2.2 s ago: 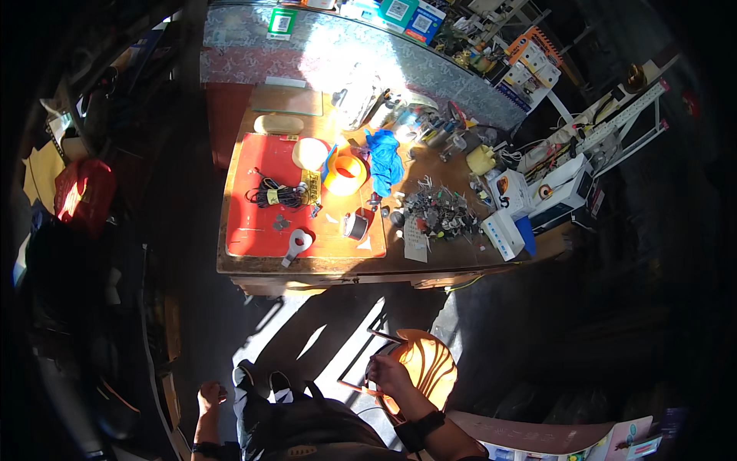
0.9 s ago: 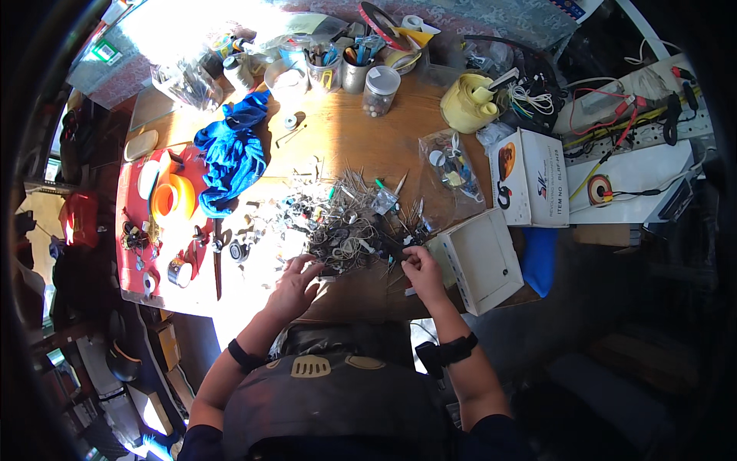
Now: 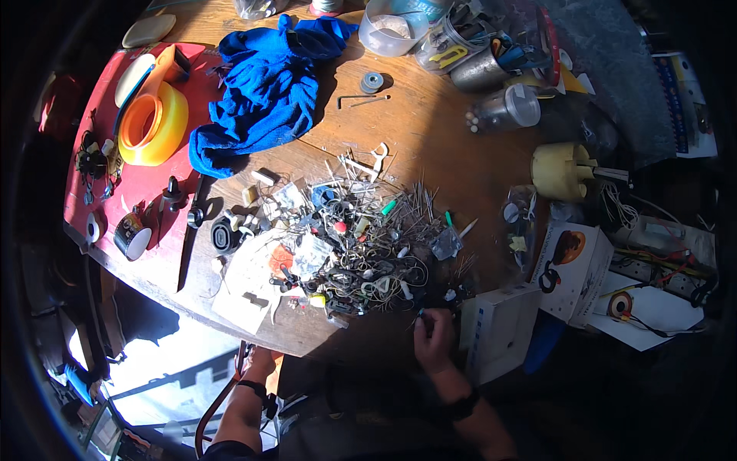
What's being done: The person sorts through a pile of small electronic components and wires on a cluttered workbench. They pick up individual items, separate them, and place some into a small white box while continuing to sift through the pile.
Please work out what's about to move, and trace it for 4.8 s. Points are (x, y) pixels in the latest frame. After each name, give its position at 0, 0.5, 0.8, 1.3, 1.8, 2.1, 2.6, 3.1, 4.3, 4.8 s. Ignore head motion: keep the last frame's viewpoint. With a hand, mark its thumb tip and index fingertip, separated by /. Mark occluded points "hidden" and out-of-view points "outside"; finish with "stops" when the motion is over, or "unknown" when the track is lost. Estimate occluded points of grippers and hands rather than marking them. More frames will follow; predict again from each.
metal chair with round wooden seat: (225, 392) (213, 419) (206, 423) hidden hidden hidden hidden hidden hidden hidden
left hand: (274, 353)/(272, 338) (289, 360)/(285, 349) (286, 363)/(282, 352) (275, 359)/(272, 348) (266, 348)/(263, 338) (259, 338)/(256, 327) (254, 305)/(252, 294) (233, 336)/(242, 321) (325, 311)/(338, 292) (324, 308)/(333, 294)
right hand: (418, 321)/(424, 312) (433, 337)/(442, 327) (434, 341)/(444, 331) (430, 349)/(440, 337) (423, 352)/(432, 340) (418, 348)/(428, 335) (428, 329)/(425, 323) (460, 313)/(457, 306) (422, 308)/(431, 300) (413, 281)/(426, 261)

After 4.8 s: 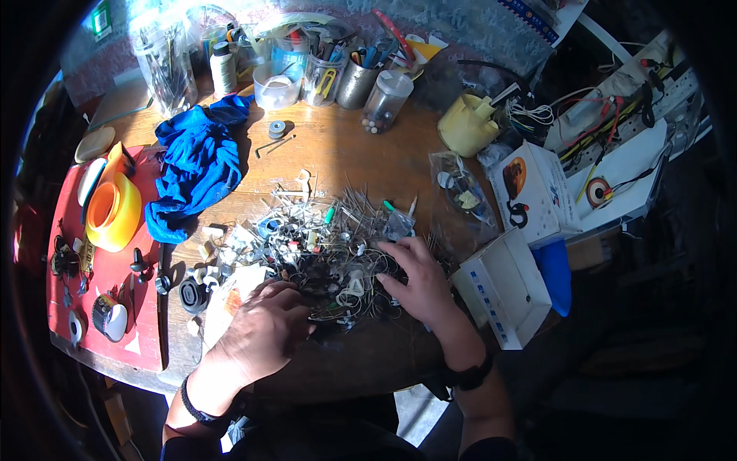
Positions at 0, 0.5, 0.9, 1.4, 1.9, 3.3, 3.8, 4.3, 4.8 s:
small clear bag with dark part: (398, 227) (398, 226) (410, 226) (389, 183) (378, 181) hidden (378, 182) stops
bunch of metal needles: hidden hidden hidden hidden hidden hidden (379, 204) (321, 236) (263, 281)
left hand: (309, 333)/(310, 314) (309, 334)/(310, 323) (313, 334)/(310, 324) (313, 336)/(312, 323) (314, 337)/(313, 321) (318, 336)/(313, 323) (319, 338)/(313, 323) (287, 282)/(300, 256) (251, 259)/(281, 264)
right hand: (386, 276)/(387, 249) (406, 242)/(413, 230) (414, 222)/(416, 219) (400, 180)/(398, 172) (364, 212)/(377, 201) (370, 197)/(374, 194) (379, 205)/(385, 201) (323, 242)/(332, 237) (279, 290)/(280, 278)

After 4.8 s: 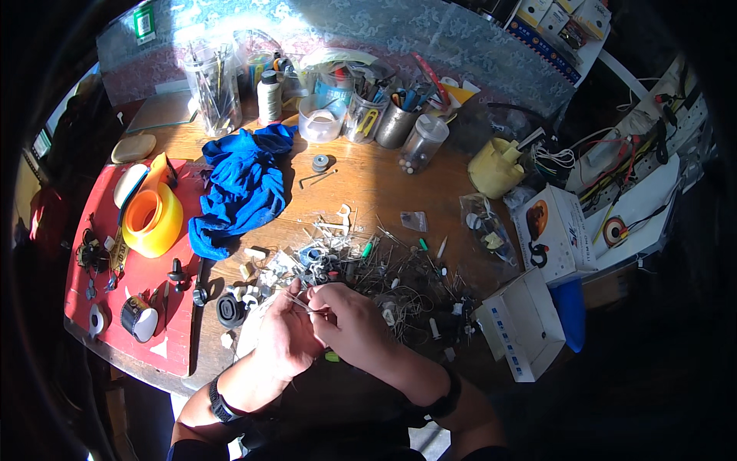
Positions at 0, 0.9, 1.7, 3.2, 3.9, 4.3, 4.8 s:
bunch of metal needles: (303, 304) (308, 300) (316, 302) (331, 299) (322, 306) (336, 330) (332, 333)
left hand: (291, 283)/(321, 290) (290, 274)/(324, 272) (290, 271)/(321, 277) (308, 280)/(320, 287) (311, 286)/(328, 292) (327, 310)/(345, 304) (327, 311)/(344, 309)
right hand: (317, 314)/(319, 303) (328, 318)/(332, 308) (331, 316)/(335, 309) (339, 313)/(339, 317) (325, 322)/(332, 298) (332, 350)/(321, 294) (324, 353)/(321, 297)

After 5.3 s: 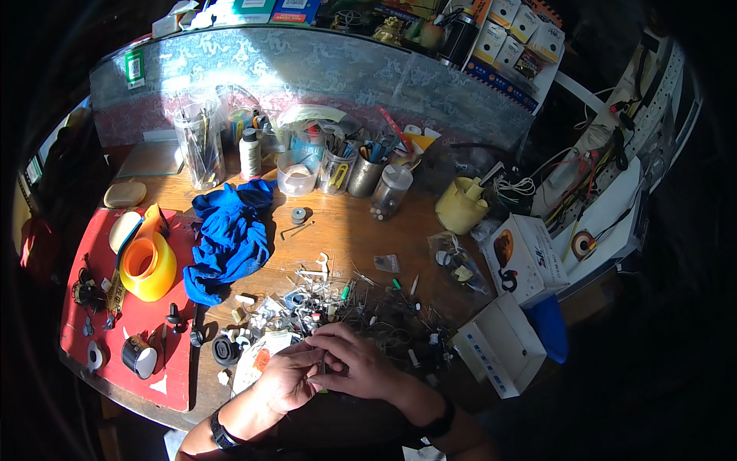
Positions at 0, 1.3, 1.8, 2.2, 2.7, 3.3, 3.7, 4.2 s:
left hand: (314, 350)/(327, 347) (320, 351)/(335, 353) (321, 352)/(333, 354) (312, 343)/(321, 353) (304, 335)/(310, 351) (309, 337)/(316, 355) (311, 338)/(317, 356) (319, 342)/(330, 355)
right hand: (318, 379)/(314, 341) (320, 375)/(318, 342) (319, 383)/(321, 338) (346, 382)/(350, 349) (431, 328)/(440, 320) (433, 314)/(439, 309) (433, 311)/(437, 306) (448, 302)/(440, 295)

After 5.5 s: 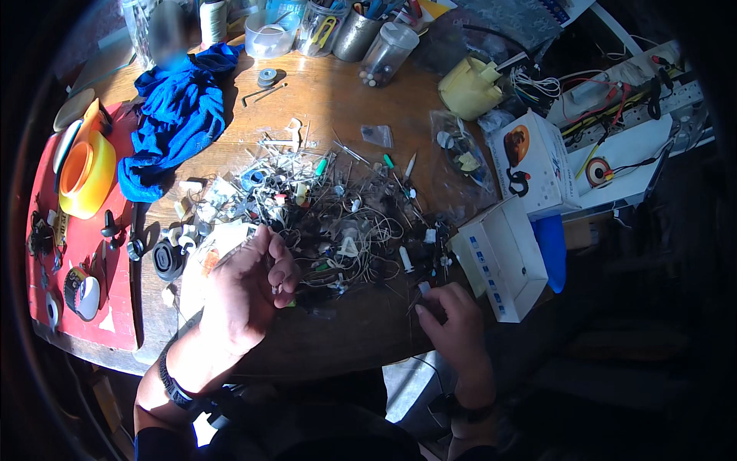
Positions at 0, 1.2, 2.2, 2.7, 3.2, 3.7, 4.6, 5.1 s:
bunch of metal needles: (268, 260) (254, 243) (206, 226) (182, 217) (192, 215) hidden hidden (192, 213)
clear zip bag: hidden hidden (232, 249) (242, 239) (253, 227) (267, 213) (313, 260) (320, 240)
left hand: (260, 229)/(273, 252) (246, 216)/(269, 231) (326, 259)/(339, 284) (170, 179)/(183, 205) (172, 173)/(193, 198) (191, 176)/(203, 199) (318, 260)/(310, 251) (183, 176)/(210, 215)
right hand: (419, 309)/(424, 296) (432, 296)/(434, 292) (338, 278)/(323, 250) (258, 237)/(267, 223) (258, 231)/(270, 220) (293, 221)/(297, 213) (346, 250)/(341, 243) (354, 231)/(358, 226)

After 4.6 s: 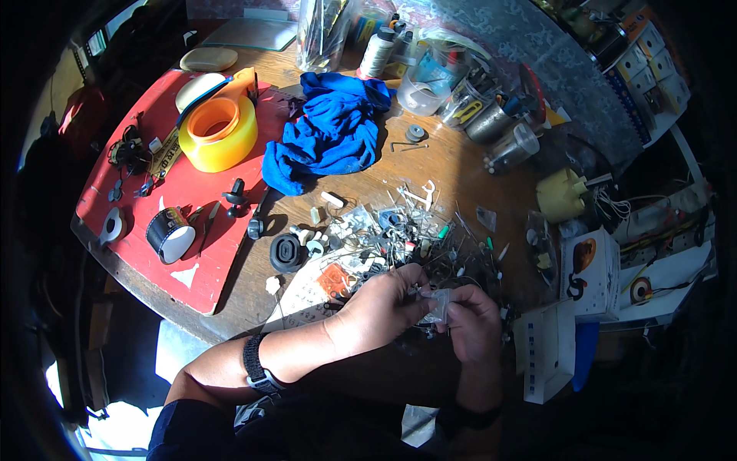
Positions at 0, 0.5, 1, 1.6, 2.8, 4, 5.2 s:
bunch of metal needles: hidden (357, 230) (339, 222) (345, 221) hidden (360, 232) (363, 233)
clear zip bag: (435, 304) (440, 291) (455, 292) (437, 292) stops
lime green plastic piece: (386, 328) (386, 328) (386, 328) (386, 328) (403, 318) hidden hidden
left hand: (429, 305)/(424, 296) (360, 196)/(372, 239) (346, 198)/(347, 222) (344, 188)/(365, 217) unknown
right hand: (451, 304)/(449, 298) (460, 292)/(464, 288) (463, 293)/(473, 277) (381, 351)/(383, 350) (414, 338)/(418, 336) (394, 336)/(399, 331) (386, 335)/(391, 327)

